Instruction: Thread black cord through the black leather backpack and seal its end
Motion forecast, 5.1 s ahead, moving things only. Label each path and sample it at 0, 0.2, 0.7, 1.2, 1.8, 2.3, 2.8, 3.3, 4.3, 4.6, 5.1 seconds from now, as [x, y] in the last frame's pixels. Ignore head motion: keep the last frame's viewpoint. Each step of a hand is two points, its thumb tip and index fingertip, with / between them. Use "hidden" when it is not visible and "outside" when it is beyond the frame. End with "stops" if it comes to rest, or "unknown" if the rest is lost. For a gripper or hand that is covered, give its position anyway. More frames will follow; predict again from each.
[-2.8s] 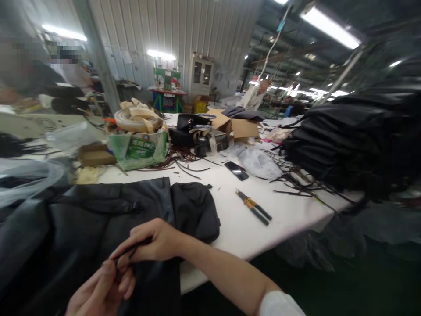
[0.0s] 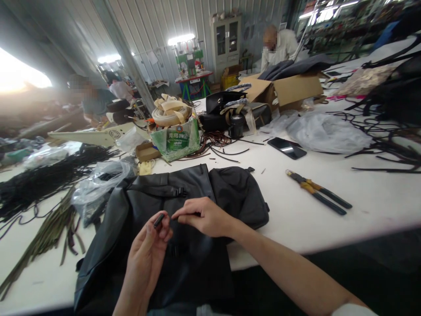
black cord: [184, 217] [190, 208] [182, 215] [180, 218] [179, 218] [182, 217] [180, 219] [179, 220] [185, 213] [187, 213] [185, 220]
small black cord lock: [159, 221] [171, 217] [171, 216] [172, 216] [174, 216] [175, 217] [176, 218] [174, 218] [171, 216] [173, 218] [170, 221]
left hand: [152, 223]/[163, 215] [165, 221]/[174, 215] [168, 217]/[173, 213] [171, 216]/[174, 214] [173, 216]/[175, 214] [175, 218]/[176, 215] [176, 218]/[177, 216] [177, 218]/[178, 216] [173, 220]/[176, 214] [171, 221]/[176, 214] [168, 223]/[176, 215]
right hand: [178, 223]/[171, 222] [180, 212]/[174, 207] [181, 212]/[180, 213] [179, 214]/[180, 217] [180, 216]/[181, 218] [181, 218]/[179, 220] [181, 217]/[181, 221] [178, 216]/[183, 221] [189, 213]/[185, 211] [218, 282]/[210, 280] [190, 240]/[181, 240]

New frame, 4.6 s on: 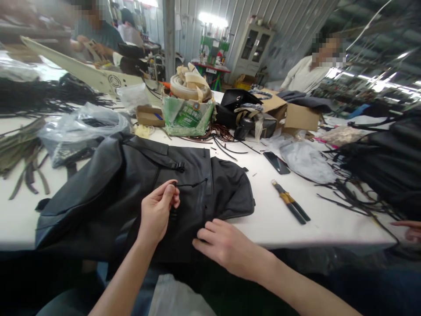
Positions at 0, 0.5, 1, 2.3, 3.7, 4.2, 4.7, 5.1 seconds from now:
black cord: [191, 184] [192, 188] [190, 191] [181, 188] [185, 193] [190, 191] [191, 188] [189, 192]
small black cord lock: [175, 184] [173, 186] [175, 187] [175, 187] [177, 189] [180, 192] stops
left hand: [176, 185]/[177, 183] [174, 186]/[176, 184] [175, 184]/[175, 183] [179, 187]/[174, 184] [178, 192]/[177, 187] [179, 196]/[179, 189] [179, 197]/[181, 189] [183, 199]/[184, 189]
right hand: [204, 249]/[195, 246] [197, 205]/[189, 203] [184, 193]/[182, 192] [179, 193]/[176, 194] [184, 193]/[181, 198] [188, 198]/[182, 201] [187, 195]/[182, 199] [192, 198]/[182, 200]

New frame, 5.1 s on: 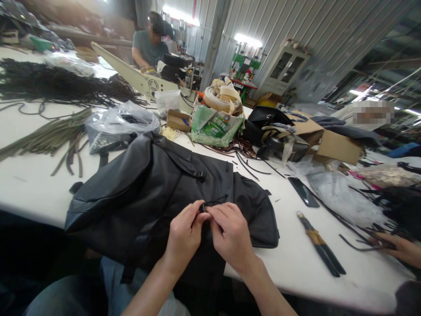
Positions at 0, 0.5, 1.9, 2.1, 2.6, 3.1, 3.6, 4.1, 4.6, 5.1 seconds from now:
black cord: [212, 207] [212, 205] [214, 202] [216, 204] [217, 216] [215, 217] [212, 216] [214, 219] [209, 224] [205, 219]
small black cord lock: [203, 209] [202, 210] [204, 212] [205, 213] [207, 219] [205, 220] [204, 219] [205, 220] [204, 224] [202, 218]
left hand: [204, 213]/[206, 203] [202, 213]/[205, 203] [208, 218]/[201, 197] [204, 221]/[205, 199] [205, 224]/[213, 213] [200, 223]/[212, 215] [199, 223]/[210, 216] [206, 229]/[202, 208] [209, 217]/[200, 235] [200, 216]/[186, 236]
right hand: [214, 215]/[203, 215] [211, 215]/[205, 216] [212, 214]/[208, 213] [213, 214]/[209, 214] [215, 220]/[210, 218] [214, 224]/[209, 222] [209, 226]/[207, 228] [211, 223]/[207, 224] [209, 226]/[207, 220] [197, 233]/[193, 213]

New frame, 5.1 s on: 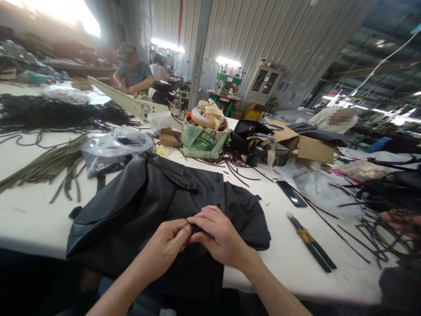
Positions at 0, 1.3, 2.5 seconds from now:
black cord: [197, 228] [187, 211] [184, 207]
small black cord lock: [195, 227] [212, 219] [199, 214]
left hand: [192, 225]/[181, 246] [163, 203]/[165, 220] [158, 189]/[161, 194]
right hand: [190, 242]/[186, 223] [209, 224]/[209, 209] [209, 228]/[214, 230]

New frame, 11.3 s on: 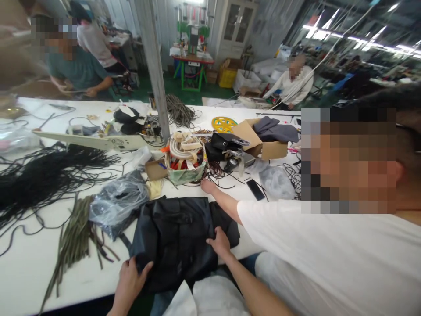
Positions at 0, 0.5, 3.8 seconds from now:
black leather backpack: [179, 239] [179, 246] [168, 238]
left hand: [146, 264]/[135, 259] [138, 271]/[140, 274] [180, 251]/[178, 257]
right hand: [209, 242]/[213, 234] [211, 246]/[215, 247] unknown

